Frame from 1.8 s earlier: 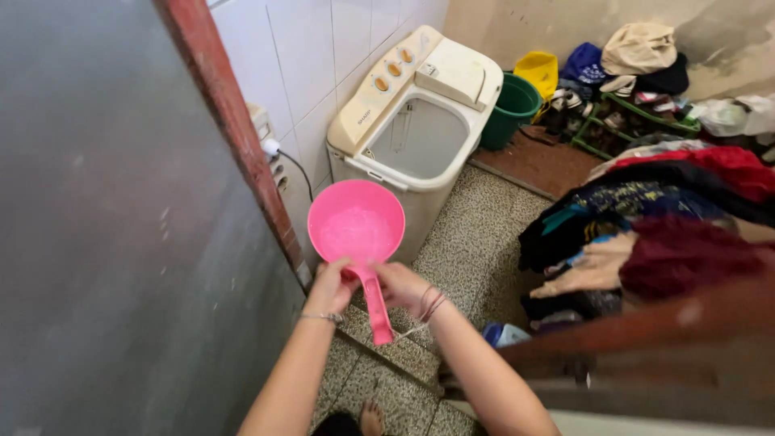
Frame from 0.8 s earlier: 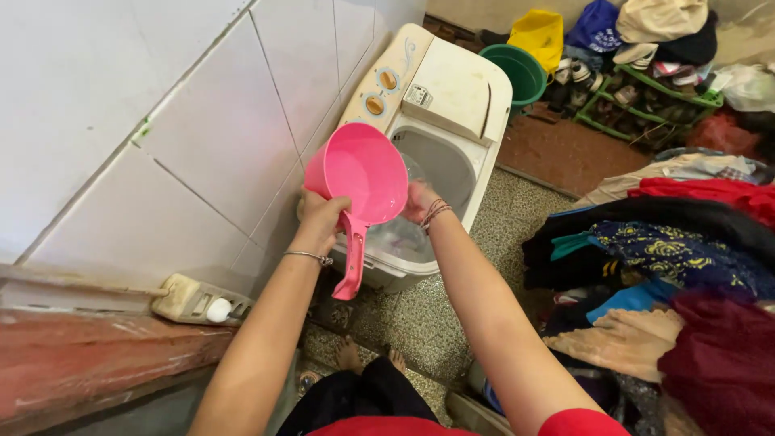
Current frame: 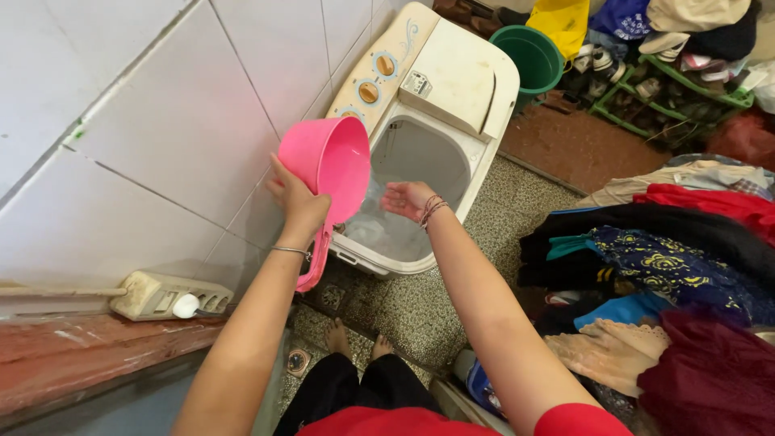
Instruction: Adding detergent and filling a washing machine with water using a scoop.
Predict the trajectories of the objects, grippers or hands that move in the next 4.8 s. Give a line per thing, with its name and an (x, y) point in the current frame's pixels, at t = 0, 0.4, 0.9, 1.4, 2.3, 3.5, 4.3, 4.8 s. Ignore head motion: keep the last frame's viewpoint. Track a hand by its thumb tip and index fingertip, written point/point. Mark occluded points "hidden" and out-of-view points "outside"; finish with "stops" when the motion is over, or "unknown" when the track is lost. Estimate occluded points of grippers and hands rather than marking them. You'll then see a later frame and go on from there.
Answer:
pink plastic water scoop: (327, 173) (353, 146) (352, 152) (406, 204) outside outside outside outside
left hand: (324, 197)/(267, 157) (335, 186)/(312, 131) (337, 192)/(306, 146) (383, 234)/(342, 214) outside outside outside outside
right hand: (395, 185)/(387, 187) (404, 179)/(392, 177) (430, 185)/(419, 181) (417, 245)/(395, 258) outside outside outside outside

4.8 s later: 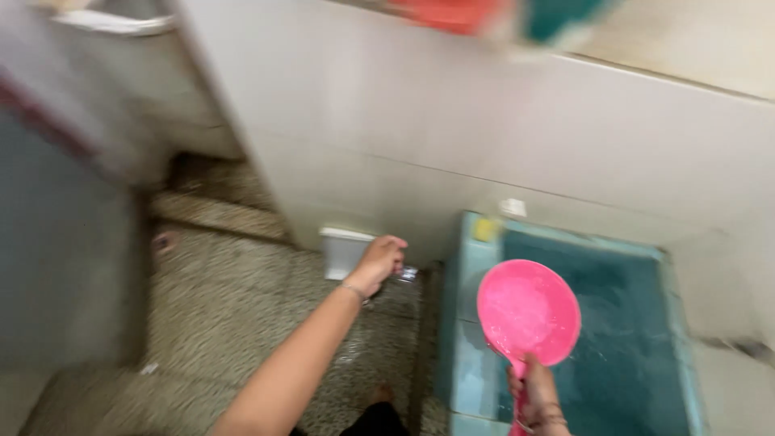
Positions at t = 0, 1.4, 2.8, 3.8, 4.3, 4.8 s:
pink plastic water scoop: (528, 320) (159, 87) outside (173, 81) (252, 177) (514, 302)
left hand: (397, 242)/(403, 247) (17, 128)/(30, 131) outside (115, 85)/(116, 89) (217, 181)/(230, 166) (412, 267)/(419, 243)
right hand: (524, 353)/(514, 369) (178, 104)/(177, 113) outside (185, 109)/(184, 118) (265, 200)/(266, 216) (501, 327)/(502, 328)

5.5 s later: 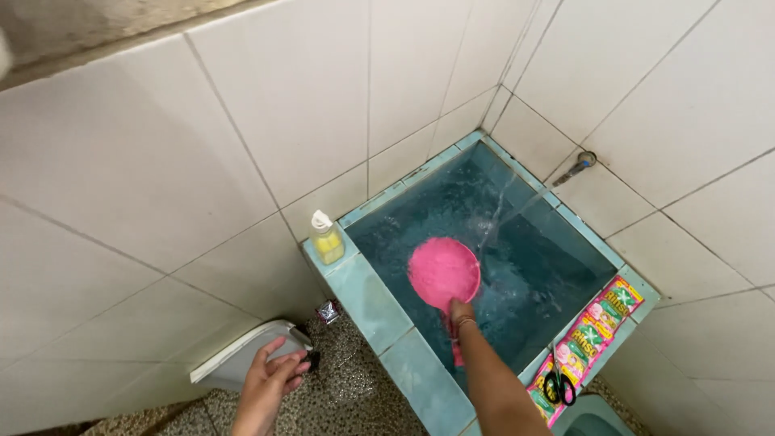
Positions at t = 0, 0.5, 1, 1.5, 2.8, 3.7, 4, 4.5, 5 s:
pink plastic water scoop: (444, 277) (440, 281) (242, 359) outside outside outside outside (53, 414) (430, 238)
left hand: (292, 356)/(285, 342) (274, 376)/(276, 358) (154, 430)/(158, 406) outside outside outside outside outside (289, 340)/(281, 313)
right hand: (454, 300)/(457, 306) (459, 312)/(455, 325) (280, 383)/(283, 400) outside outside outside outside outside (441, 270)/(446, 277)

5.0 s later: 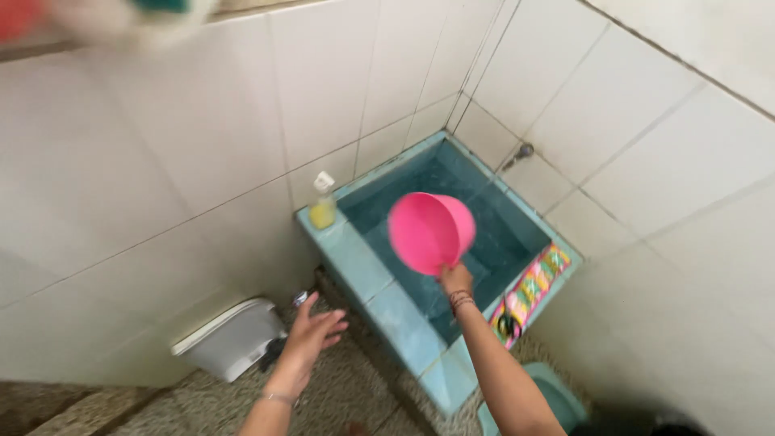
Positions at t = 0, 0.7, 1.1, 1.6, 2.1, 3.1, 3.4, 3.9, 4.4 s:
pink plastic water scoop: (432, 235) (443, 258) (428, 249) (258, 311) outside outside outside outside outside
left hand: (333, 315)/(315, 296) (313, 322)/(306, 317) (277, 328)/(276, 319) outside/(53, 418) outside outside outside outside outside
right hand: (443, 263)/(446, 269) (442, 277)/(440, 285) (440, 275)/(436, 289) (283, 336)/(282, 348) outside outside outside outside outside

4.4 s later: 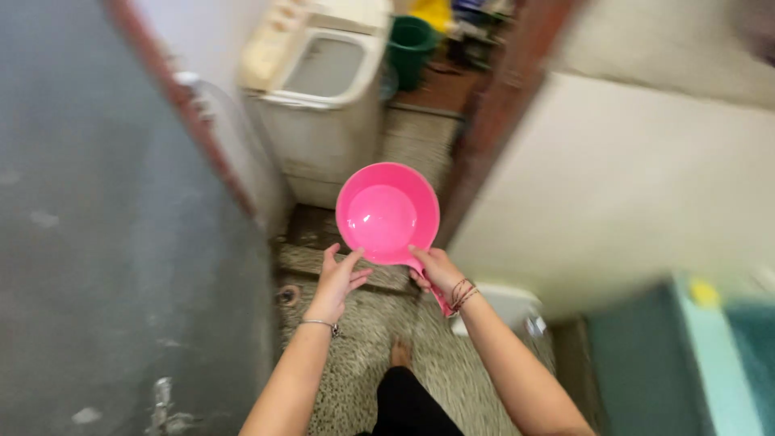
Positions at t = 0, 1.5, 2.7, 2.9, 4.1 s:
pink plastic water scoop: (390, 219) (698, 408) (522, 280) (448, 250) (360, 65)
left hand: (362, 249)/(346, 244) (633, 351)/(619, 344) (396, 272)/(396, 266) (336, 274)/(339, 269) (279, 221)/(280, 222)
right hand: (414, 244)/(412, 264) (686, 423)/(677, 427) (531, 310)/(529, 319) (460, 276)/(459, 288) (370, 90)/(384, 65)

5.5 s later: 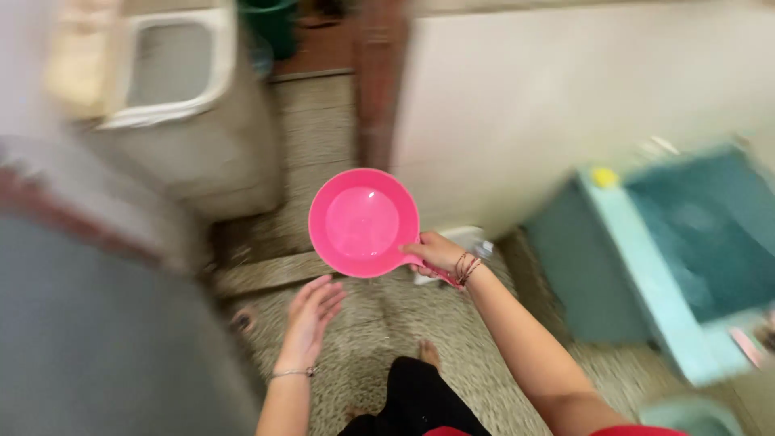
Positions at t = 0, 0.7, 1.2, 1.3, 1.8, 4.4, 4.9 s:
pink plastic water scoop: (367, 225) (682, 237) (618, 255) (617, 253) (649, 231) (190, 30) (246, 140)
left hand: (324, 288)/(329, 279) (469, 254)/(468, 250) unknown
right hand: (402, 248)/(406, 259) (685, 262)/(704, 267) (624, 276)/(629, 281) (619, 272)/(616, 279) (656, 259)/(656, 270) (217, 59)/(222, 36) (282, 158)/(280, 168)

